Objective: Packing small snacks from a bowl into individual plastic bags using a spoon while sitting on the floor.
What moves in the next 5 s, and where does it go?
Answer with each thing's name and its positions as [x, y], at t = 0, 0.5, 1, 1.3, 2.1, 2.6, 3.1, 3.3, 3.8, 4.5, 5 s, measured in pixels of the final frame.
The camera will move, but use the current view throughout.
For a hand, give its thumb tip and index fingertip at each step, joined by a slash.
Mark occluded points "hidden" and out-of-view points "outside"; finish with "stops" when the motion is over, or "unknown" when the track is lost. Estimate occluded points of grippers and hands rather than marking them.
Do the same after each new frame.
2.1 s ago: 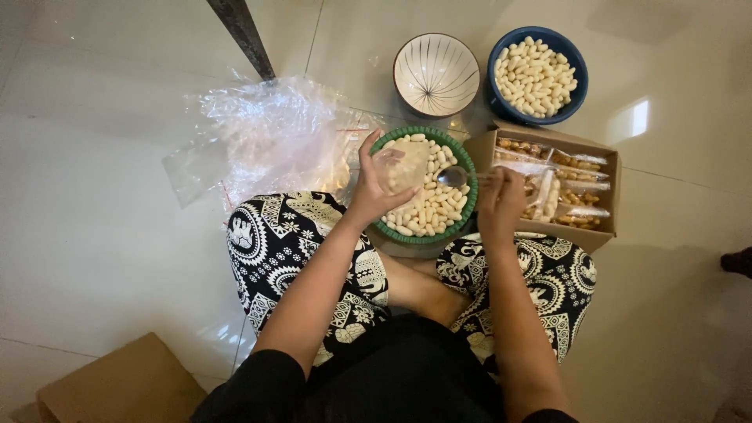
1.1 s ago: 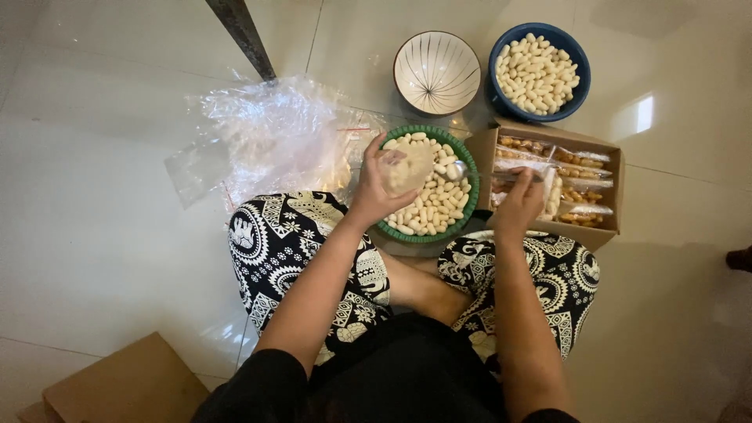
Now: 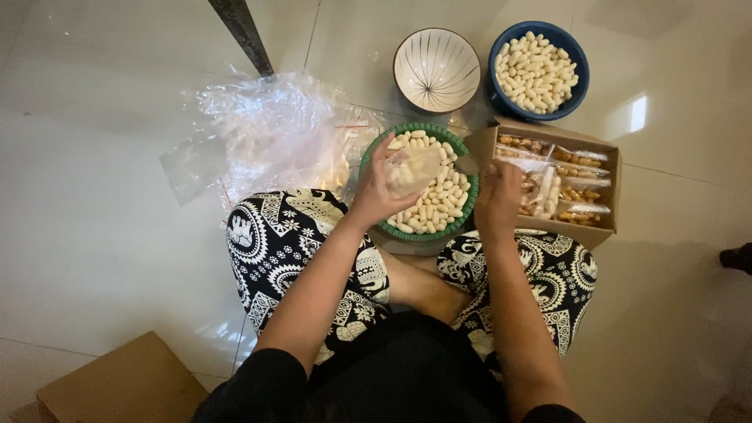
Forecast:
metal spoon: [482, 169] [471, 179] [497, 173] [494, 168] [484, 174] [456, 192] [494, 185] [519, 172] [444, 172] [461, 174] [461, 172]
small clear plastic snack bag: [411, 170] [408, 167] [413, 173] [417, 176] [409, 168] [409, 171] [414, 171] [417, 175] [421, 180] stops
left hand: [419, 193]/[390, 136] [417, 188]/[386, 131] [418, 192]/[392, 136] [423, 199]/[400, 140] [418, 190]/[381, 133] [419, 194]/[388, 135] [421, 197]/[392, 139] [421, 199]/[397, 142] [423, 203]/[405, 144] [442, 221]/[412, 151] [400, 165]/[405, 157]
right hand: [488, 165]/[487, 166] [499, 169]/[485, 175] [553, 175]/[533, 174] [555, 164]/[532, 164] [525, 174]/[512, 176] [488, 184]/[475, 187] [546, 183]/[526, 184] [582, 170]/[556, 171] [474, 172]/[456, 172] [483, 169]/[467, 171] [475, 165]/[463, 164]

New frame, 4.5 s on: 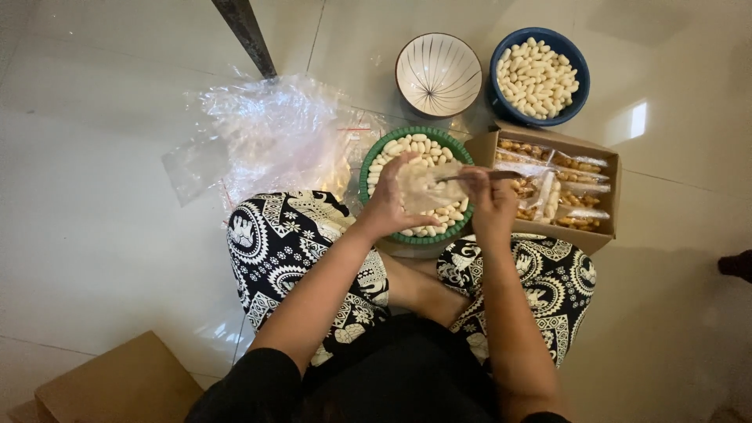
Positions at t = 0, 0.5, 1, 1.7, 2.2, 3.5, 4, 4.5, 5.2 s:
metal spoon: [461, 177] [460, 175] [438, 181] [435, 189] [459, 181] [463, 185] [468, 187] [524, 166] [496, 177]
small clear plastic snack bag: [428, 187] [426, 184] [418, 188] [418, 188] [425, 178] [409, 162] stops
left hand: [442, 223]/[412, 154] [400, 168]/[405, 159] [394, 160]/[401, 160] [392, 166]/[401, 157] [405, 178]/[406, 167] [381, 159]/[364, 136] [384, 156]/[364, 131] [390, 154]/[364, 129] [392, 156]/[362, 132]
right hand: [483, 172]/[466, 174] [475, 168]/[462, 167] [441, 170]/[450, 188] [445, 181]/[443, 186] [473, 176]/[467, 180] [478, 181]/[469, 181] [493, 185]/[477, 188] [562, 161]/[537, 165] [520, 173]/[507, 176]

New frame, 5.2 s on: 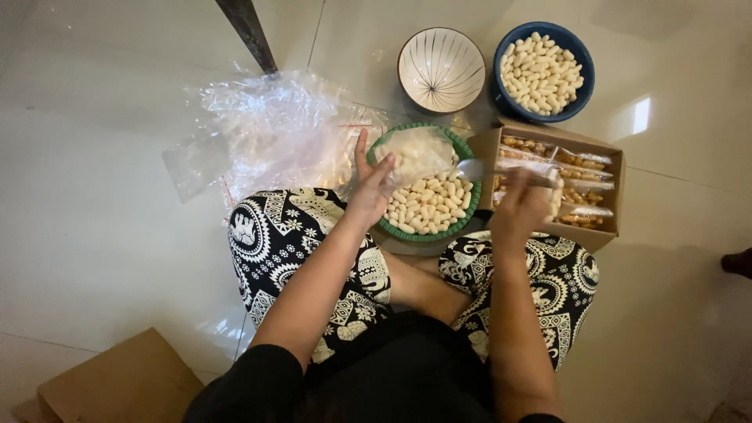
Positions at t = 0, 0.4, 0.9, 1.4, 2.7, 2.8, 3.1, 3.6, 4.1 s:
metal spoon: [499, 174] [459, 189] [463, 189] [501, 178] [456, 185] [456, 185] [468, 183] [538, 167] [465, 166]
left hand: [394, 153]/[363, 129] [396, 156]/[367, 129] [401, 156]/[368, 125] [397, 157]/[367, 129] [399, 150]/[374, 121] [399, 151]/[374, 121] [397, 153]/[371, 123] [396, 157]/[373, 133] [406, 158]/[388, 130]
right hand: [523, 170]/[510, 174] [474, 184]/[466, 189] [484, 188]/[469, 188] [533, 173]/[512, 175] [473, 182]/[460, 182] [475, 182]/[460, 183] [493, 181]/[475, 184] [579, 166]/[550, 168] [489, 164]/[472, 167]

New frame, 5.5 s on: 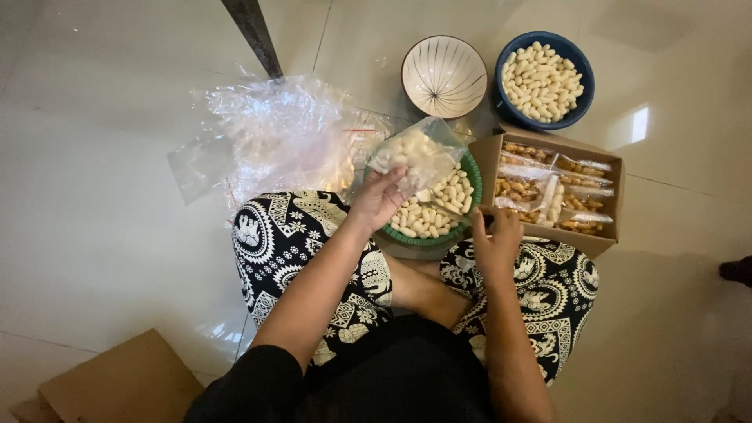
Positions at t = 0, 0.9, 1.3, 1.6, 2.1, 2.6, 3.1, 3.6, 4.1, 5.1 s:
small clear plastic snack bag: [419, 156] [432, 184] [430, 190] [439, 182] [442, 181] [445, 178] [442, 185] [435, 189] [431, 184] [425, 183]
left hand: [400, 171]/[395, 155] [424, 190]/[424, 169] [420, 180]/[422, 181] [432, 210]/[424, 171] [420, 204]/[420, 178] [422, 200]/[416, 179] [417, 190]/[416, 169] [417, 182]/[417, 170] [421, 180]/[414, 171] [413, 175]/[406, 173]
right hand: [476, 210]/[482, 211] [452, 190]/[463, 189] [422, 213]/[433, 195] [447, 188]/[446, 177] [432, 211]/[446, 179] [440, 193]/[444, 195] [436, 194]/[442, 178] [426, 189]/[441, 172] [434, 193]/[438, 181] [435, 195]/[440, 182]

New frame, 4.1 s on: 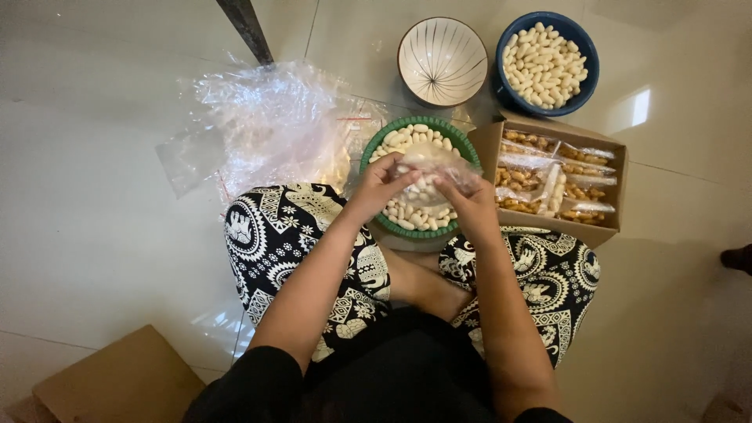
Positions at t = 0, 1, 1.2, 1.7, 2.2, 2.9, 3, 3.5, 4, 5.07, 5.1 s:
small clear plastic snack bag: [431, 177] [425, 176] [423, 177] [423, 189] [416, 191] [421, 184] [422, 182] [427, 176] [427, 183] [427, 178] [427, 177]
right hand: [434, 187]/[439, 175] [435, 189]/[441, 176] [425, 198]/[433, 181] [430, 181]/[430, 169] [418, 188]/[428, 173] [426, 182]/[446, 156] [427, 181]/[447, 150] [448, 178]/[439, 177] [434, 185]/[439, 180] [435, 175]/[442, 173] [438, 174]/[440, 177]

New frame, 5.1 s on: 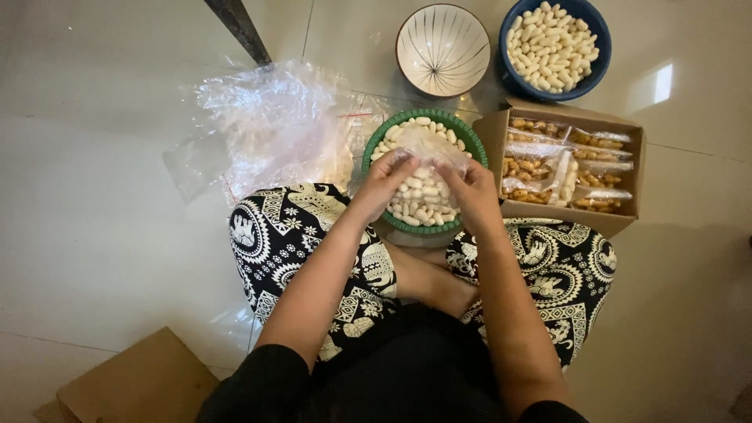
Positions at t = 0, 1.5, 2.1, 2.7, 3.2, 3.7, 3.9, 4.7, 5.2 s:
metal spoon: hidden hidden hidden [448, 192] [452, 178] [470, 160] [452, 169] [495, 170] [458, 177]
small clear plastic snack bag: [425, 170] [422, 161] [425, 174] [397, 169] [396, 175] [397, 172] [397, 174] [402, 165] [411, 166]
left hand: [420, 159]/[419, 163] [406, 156]/[399, 148] [389, 150]/[403, 150] [367, 134]/[390, 131] [372, 137]/[390, 123] [374, 141]/[389, 125] [376, 142]/[391, 127] [379, 136]/[387, 124] [390, 137]/[396, 127]
right hand: [436, 166]/[439, 170] [440, 159]/[450, 150] [425, 177]/[419, 173] [475, 192]/[494, 170] [479, 177]/[482, 176] [483, 167]/[478, 163] [468, 176]/[463, 170] [544, 177]/[521, 175] [485, 184]/[478, 185]

